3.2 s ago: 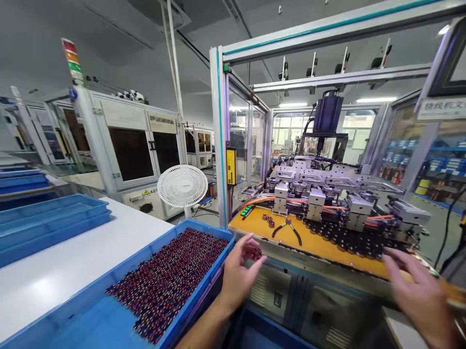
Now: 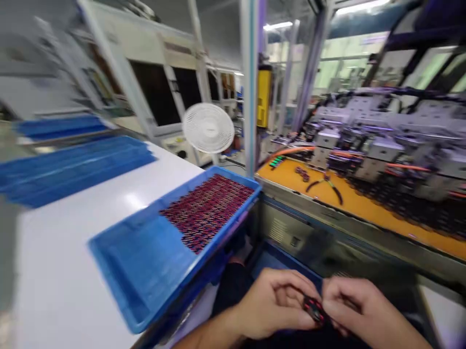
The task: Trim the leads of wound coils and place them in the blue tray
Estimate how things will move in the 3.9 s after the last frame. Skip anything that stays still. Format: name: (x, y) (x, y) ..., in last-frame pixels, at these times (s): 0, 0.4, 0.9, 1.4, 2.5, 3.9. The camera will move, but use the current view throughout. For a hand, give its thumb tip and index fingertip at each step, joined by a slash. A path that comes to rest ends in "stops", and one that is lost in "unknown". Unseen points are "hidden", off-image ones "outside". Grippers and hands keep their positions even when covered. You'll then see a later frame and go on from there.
red wire-wound ring coil: (314, 310) (322, 309) (333, 333) (325, 312) (334, 318) (343, 318)
left hand: (317, 339)/(320, 303) (321, 327)/(328, 301) outside/(339, 329) (322, 331)/(326, 299) outside/(341, 304) (346, 348)/(355, 311)
right hand: (321, 315)/(343, 332) (329, 316)/(341, 329) (328, 321)/(326, 310) (333, 295)/(349, 314) (344, 322)/(348, 336) (358, 324)/(358, 328)

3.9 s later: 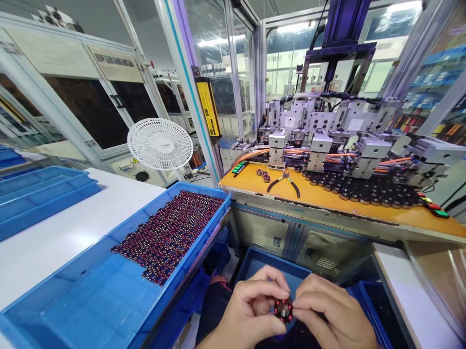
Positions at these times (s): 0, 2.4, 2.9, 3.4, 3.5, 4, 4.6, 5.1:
red wire-wound ring coil: (283, 309) (273, 333) (260, 308) (266, 300) (265, 293) (276, 308) (272, 289) (274, 286)
left hand: (288, 338)/(288, 299) (242, 321)/(274, 304) outside/(244, 328) (262, 320)/(265, 301) (264, 321)/(257, 305) (267, 303)/(283, 301) (272, 306)/(267, 298) (276, 305)/(272, 285)

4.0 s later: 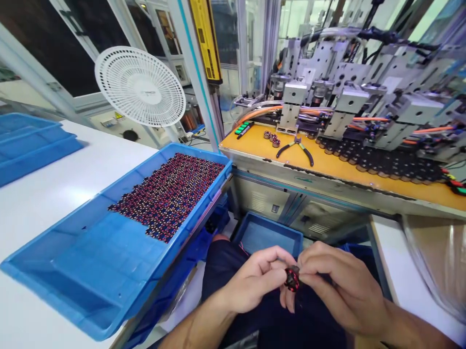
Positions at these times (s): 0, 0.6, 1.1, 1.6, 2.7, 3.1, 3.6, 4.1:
red wire-wound ring coil: (292, 278) (289, 260) (291, 257) (298, 258) (302, 265) (292, 261) (280, 261) (248, 240)
left hand: (282, 273)/(295, 269) (288, 277)/(282, 269) (292, 275)/(292, 258) (269, 235)/(276, 234) (302, 282)/(312, 260) (294, 274)/(303, 263) (278, 274)/(292, 270) (248, 252)/(253, 247)
right hand: (305, 273)/(300, 279) (309, 259)/(308, 270) (296, 266)/(299, 283) (296, 269)/(298, 257) (312, 273)/(313, 277) (345, 274)/(328, 260) (299, 239)/(304, 249) unknown

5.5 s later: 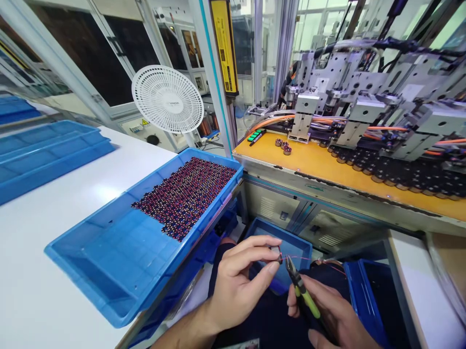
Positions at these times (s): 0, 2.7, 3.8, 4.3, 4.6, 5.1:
red wire-wound ring coil: (277, 254) (168, 269) (149, 229) hidden hidden hidden
black and green cutting pliers: (303, 295) hidden hidden (322, 161) stops
left hand: (275, 265)/(284, 258) (162, 275)/(176, 260) (151, 237)/(156, 226) (154, 234)/(155, 223) (169, 199)/(159, 180) (288, 154)/(278, 136)

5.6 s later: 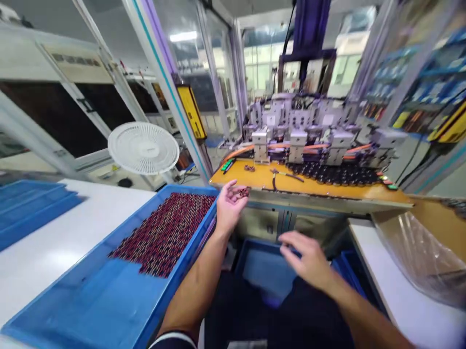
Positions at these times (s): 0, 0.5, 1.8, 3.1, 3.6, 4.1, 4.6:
red wire-wound ring coil: (244, 192) (250, 245) (262, 260) (268, 271) (271, 280) (264, 268) (264, 269)
left hand: (248, 197)/(235, 182) (254, 256)/(240, 226) (263, 277)/(246, 237) (265, 285)/(270, 260) (268, 297)/(272, 263) (265, 285)/(264, 256) (265, 286)/(264, 254)
right hand: (275, 256)/(271, 232) (280, 262)/(269, 258) (269, 265)/(271, 262) (276, 262)/(276, 254) (259, 261)/(265, 264) (270, 247)/(277, 255) (269, 259)/(272, 269)

